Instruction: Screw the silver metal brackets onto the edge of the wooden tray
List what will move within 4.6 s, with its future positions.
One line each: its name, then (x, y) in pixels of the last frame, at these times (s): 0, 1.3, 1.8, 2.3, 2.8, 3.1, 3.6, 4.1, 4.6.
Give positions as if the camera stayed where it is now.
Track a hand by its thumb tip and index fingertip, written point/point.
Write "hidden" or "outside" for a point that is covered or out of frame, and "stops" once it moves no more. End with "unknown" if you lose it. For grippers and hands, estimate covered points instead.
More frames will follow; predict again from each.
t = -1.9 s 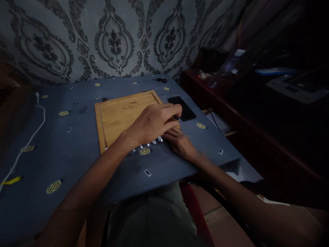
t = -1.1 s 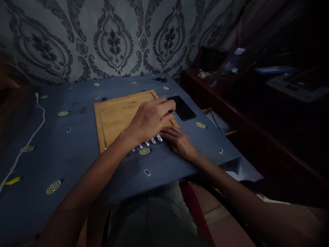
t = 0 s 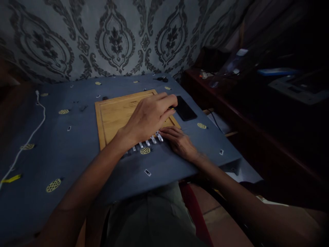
yellow and black screwdriver: (171, 108) (173, 114) (173, 114) (172, 114) (173, 113) (173, 116) (173, 114) (170, 113) (166, 112)
left hand: (172, 109)/(175, 109) (174, 114)/(175, 117) (172, 114)/(178, 116) (173, 114)/(175, 115) (175, 113)/(178, 113) (175, 115)/(178, 116) (173, 115)/(177, 116) (169, 111)/(173, 113) (166, 110)/(169, 112)

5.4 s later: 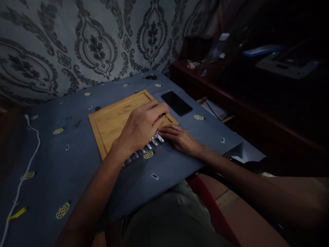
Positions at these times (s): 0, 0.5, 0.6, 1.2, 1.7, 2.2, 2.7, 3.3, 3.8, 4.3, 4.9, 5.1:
left hand: (162, 116)/(167, 117) (165, 114)/(168, 118) (164, 114)/(170, 119) (163, 115)/(171, 120) (163, 114)/(167, 115) (162, 113)/(166, 115) (163, 114)/(166, 117) (164, 116)/(172, 118) (165, 115)/(171, 114) (167, 117)/(171, 118) (161, 110)/(166, 111) (160, 111)/(165, 112)

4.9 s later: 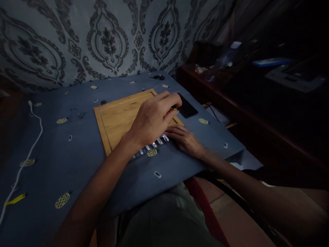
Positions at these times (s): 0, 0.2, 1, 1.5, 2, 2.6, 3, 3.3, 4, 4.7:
yellow and black screwdriver: (174, 109) (173, 109) (177, 114) (179, 116) (180, 115) (174, 108) (174, 110) (175, 111) (176, 112) (176, 113)
left hand: (173, 108)/(179, 109) (173, 109)/(178, 110) (176, 114)/(181, 114) (180, 115)/(184, 118) (179, 115)/(187, 116) (174, 107)/(180, 110) (174, 111)/(179, 112) (174, 111)/(179, 112) (176, 112)/(180, 114) (176, 112)/(182, 115)

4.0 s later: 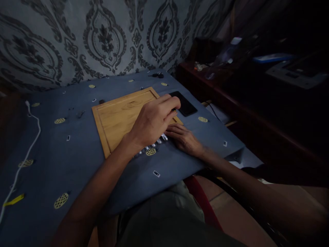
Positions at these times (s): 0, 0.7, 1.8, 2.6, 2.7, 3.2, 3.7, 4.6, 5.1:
left hand: (174, 110)/(178, 113) (174, 111)/(180, 113) (172, 110)/(179, 115) (170, 103)/(180, 103) (170, 103)/(180, 104) (172, 109)/(182, 108) (173, 111)/(181, 110) (175, 112)/(183, 112) (176, 112)/(182, 111)

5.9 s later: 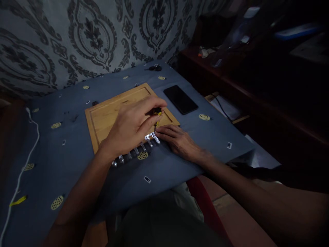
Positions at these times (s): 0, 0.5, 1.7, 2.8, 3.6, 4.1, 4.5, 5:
yellow and black screwdriver: (157, 117) (155, 117) (161, 118) (160, 114) (157, 116) (157, 118) (150, 119) (157, 114)
left hand: (159, 115)/(168, 109) (159, 116)/(164, 113) (167, 117)/(168, 116) (160, 115)/(167, 115) (159, 116)/(163, 116) (157, 117)/(165, 120) (152, 111)/(158, 115) (159, 115)/(160, 118)

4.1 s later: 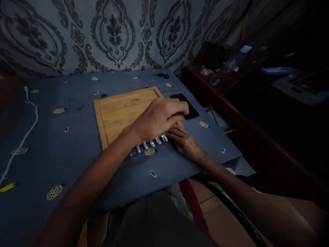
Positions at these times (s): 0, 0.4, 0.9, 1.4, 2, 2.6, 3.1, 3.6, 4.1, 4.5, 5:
yellow and black screwdriver: (178, 115) (175, 114) (179, 112) (180, 112) (181, 115) (180, 114) (181, 113) (180, 109) (180, 111) stops
left hand: (178, 115)/(186, 118) (179, 107)/(184, 111) (180, 112)/(182, 115) (180, 113)/(181, 116) (183, 113)/(182, 119) (180, 115)/(186, 119) (179, 114)/(185, 117) (182, 109)/(185, 112) (178, 109)/(183, 115) (177, 111)/(183, 116) (178, 113)/(185, 117)

